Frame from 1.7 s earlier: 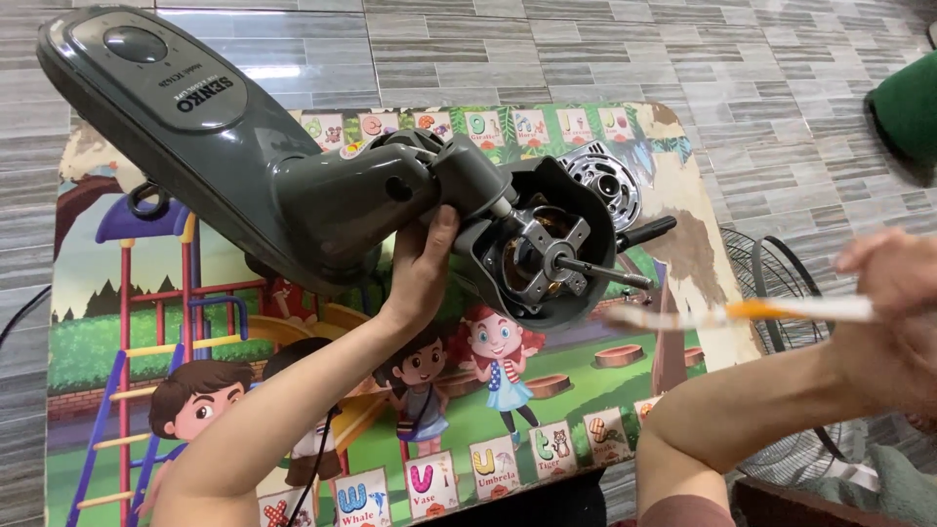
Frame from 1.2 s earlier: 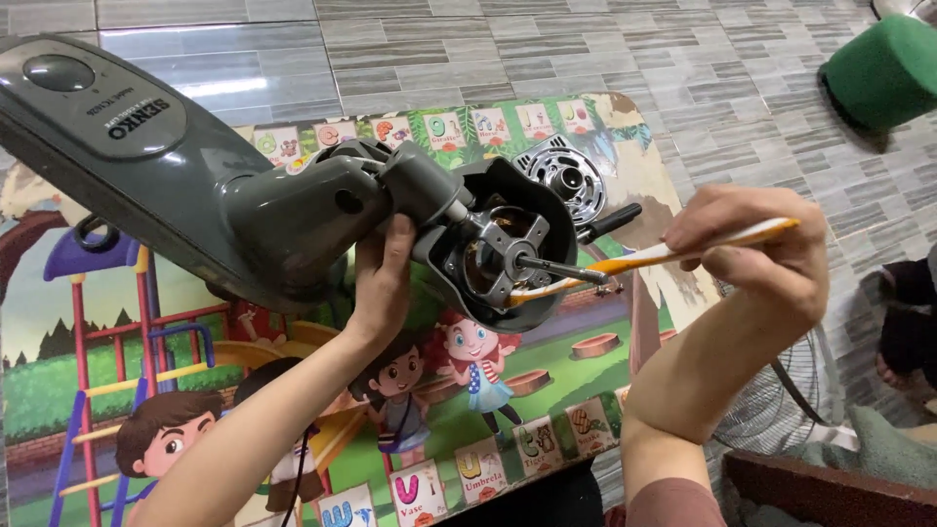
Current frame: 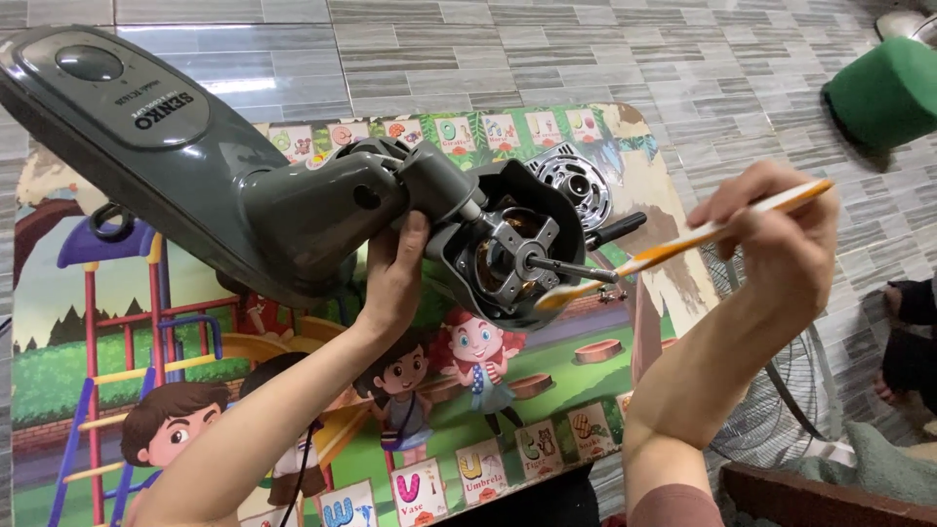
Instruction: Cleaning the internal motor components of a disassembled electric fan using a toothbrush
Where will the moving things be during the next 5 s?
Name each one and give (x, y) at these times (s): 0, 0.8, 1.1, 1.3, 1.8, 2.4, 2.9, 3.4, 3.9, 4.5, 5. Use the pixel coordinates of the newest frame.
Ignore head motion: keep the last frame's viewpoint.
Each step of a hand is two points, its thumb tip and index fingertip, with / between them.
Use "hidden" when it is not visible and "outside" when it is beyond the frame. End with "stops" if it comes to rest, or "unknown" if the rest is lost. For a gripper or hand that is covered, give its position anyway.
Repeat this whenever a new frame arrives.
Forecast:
orange and white toothbrush: (688, 242) (730, 266) (625, 290) (614, 289) (645, 290) (674, 261) (671, 247) (704, 215) (707, 203) (721, 211) (677, 211)
right hand: (753, 230)/(726, 214) (807, 257)/(793, 246) (658, 339)/(655, 294) (649, 328)/(643, 292) (697, 318)/(682, 290) (743, 280)/(721, 252) (726, 252)/(716, 232) (766, 199)/(756, 189) (770, 189)/(762, 172) (768, 206)/(770, 190) (701, 235)/(733, 202)

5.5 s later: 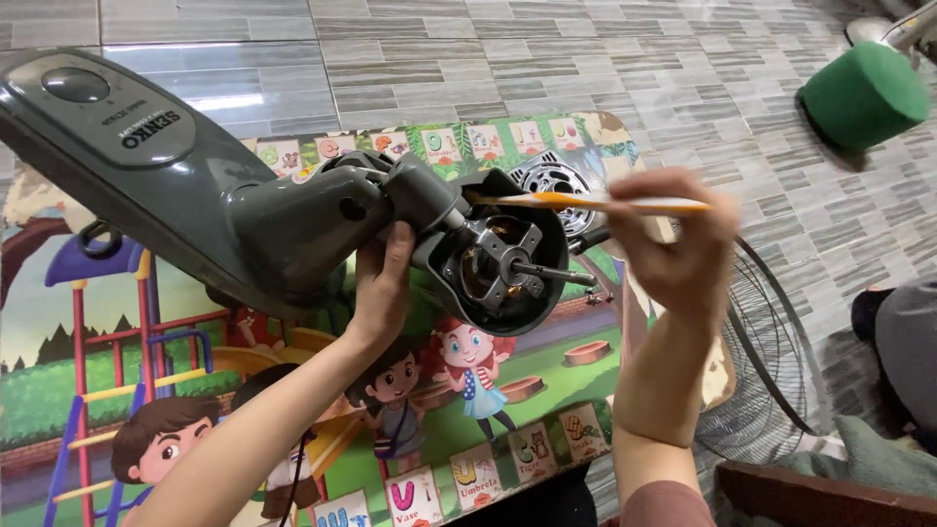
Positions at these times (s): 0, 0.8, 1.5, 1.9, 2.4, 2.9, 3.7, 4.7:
orange and white toothbrush: (593, 202) (613, 210) (603, 215) (598, 252) (639, 222) (581, 210) (651, 275) (681, 331)
left hand: (405, 228)/(392, 199) (406, 234)/(412, 213) stops
right hand: (594, 197)/(606, 192) (614, 224)/(633, 193) (598, 227)/(611, 206) (667, 262)/(657, 223) (667, 242)/(676, 213) (591, 233)/(592, 205) (648, 286)/(672, 256) (674, 374)/(669, 340)

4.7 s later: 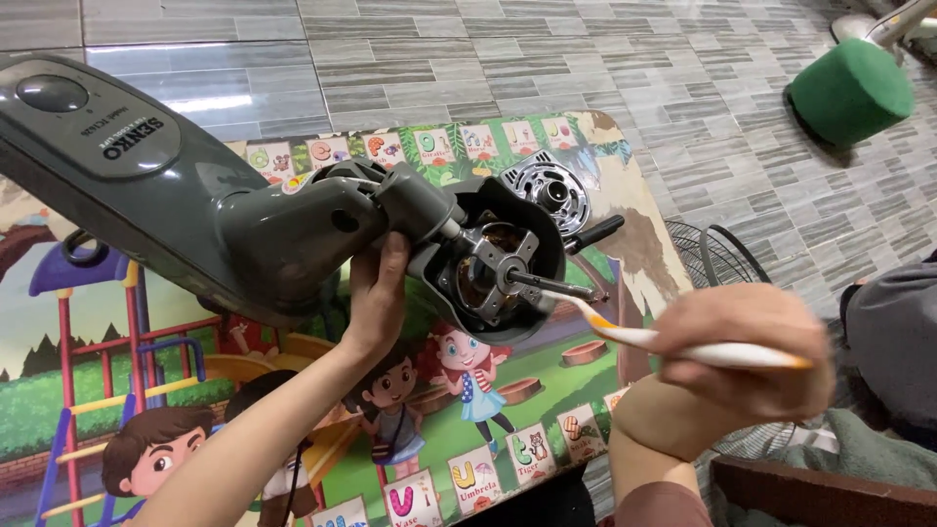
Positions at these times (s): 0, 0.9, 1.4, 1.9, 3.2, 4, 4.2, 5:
orange and white toothbrush: (674, 344) (651, 345) (622, 390) (635, 358) (567, 441) (689, 310) (691, 329) (660, 362)
right hand: (667, 388)/(661, 353) (636, 386)/(662, 327) (578, 433)/(600, 392) (599, 387)/(629, 353) outside/(562, 486) (684, 335)/(691, 303) (678, 353)/(672, 320) (628, 372)/(615, 337)

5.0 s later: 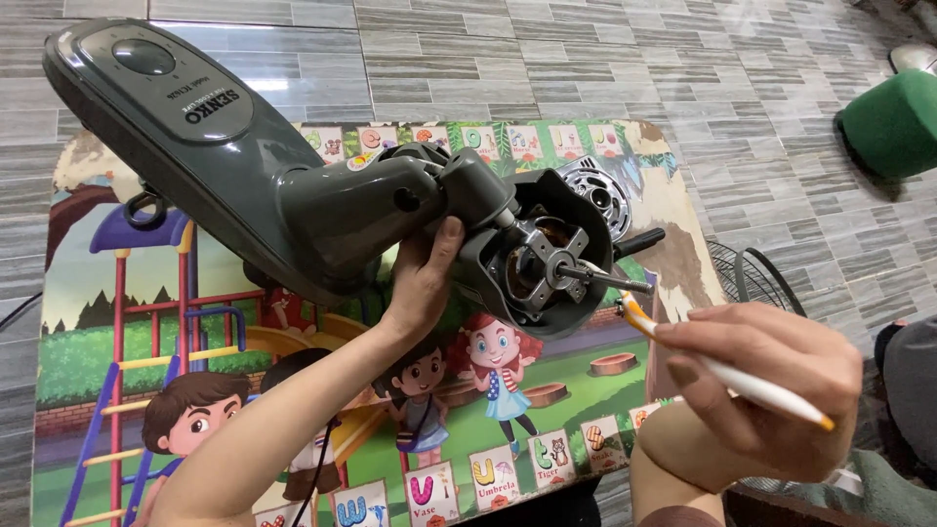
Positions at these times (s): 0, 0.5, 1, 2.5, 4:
orange and white toothbrush: (713, 366) (733, 362) (741, 331) (739, 247) (662, 233)
right hand: (677, 374)/(668, 337) (699, 386)/(699, 335) (716, 334)/(717, 305) (777, 233)/(788, 228) (703, 234)/(698, 209)

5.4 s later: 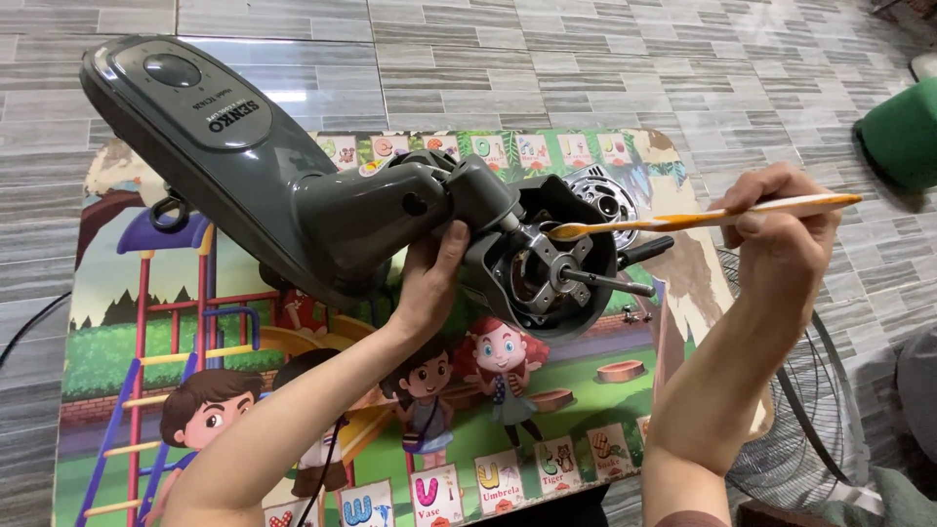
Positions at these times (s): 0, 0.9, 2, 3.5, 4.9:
orange and white toothbrush: (703, 218) (661, 207) (669, 277) (757, 204) (653, 378)
right hand: (755, 226)/(741, 201) (710, 210)/(703, 185) (728, 305)/(705, 283) (804, 197)/(797, 180) (665, 410)/(665, 384)

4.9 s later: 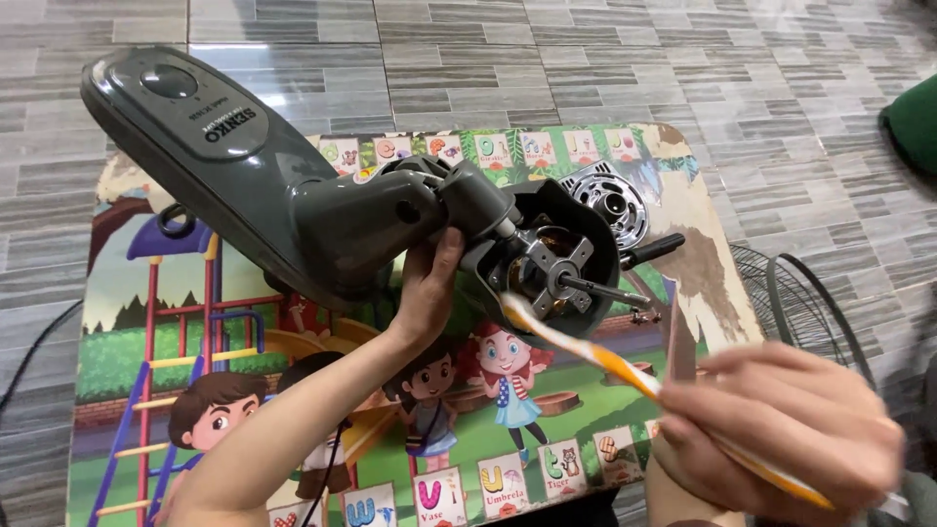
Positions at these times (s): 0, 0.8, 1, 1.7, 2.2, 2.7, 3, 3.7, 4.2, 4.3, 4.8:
orange and white toothbrush: (654, 389) (735, 291) (792, 248) (734, 314) (705, 396) (770, 328) (763, 217) (653, 188) (676, 179) (675, 182) (692, 176)
right hand: (667, 423)/(666, 397) (779, 311)/(758, 293) (861, 269)/(848, 235) (739, 328)/(741, 310) (671, 434)/(670, 384) (787, 342)/(801, 326) (807, 193)/(788, 192) (681, 151)/(660, 168) (704, 140)/(681, 148) (706, 141)/(685, 151) (722, 146)/(698, 149)

